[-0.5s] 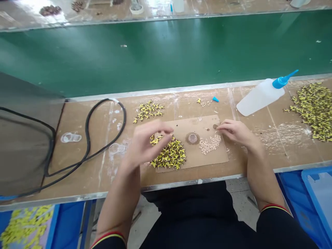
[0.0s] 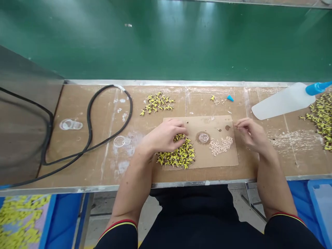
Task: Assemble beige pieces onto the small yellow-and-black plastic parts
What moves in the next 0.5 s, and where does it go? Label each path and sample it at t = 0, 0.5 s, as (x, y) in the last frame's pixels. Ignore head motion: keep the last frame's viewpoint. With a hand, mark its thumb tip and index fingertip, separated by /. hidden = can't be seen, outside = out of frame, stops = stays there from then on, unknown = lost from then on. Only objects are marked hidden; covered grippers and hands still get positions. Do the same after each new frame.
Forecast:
right hand: (238, 128)/(236, 130) (230, 124)/(225, 125)

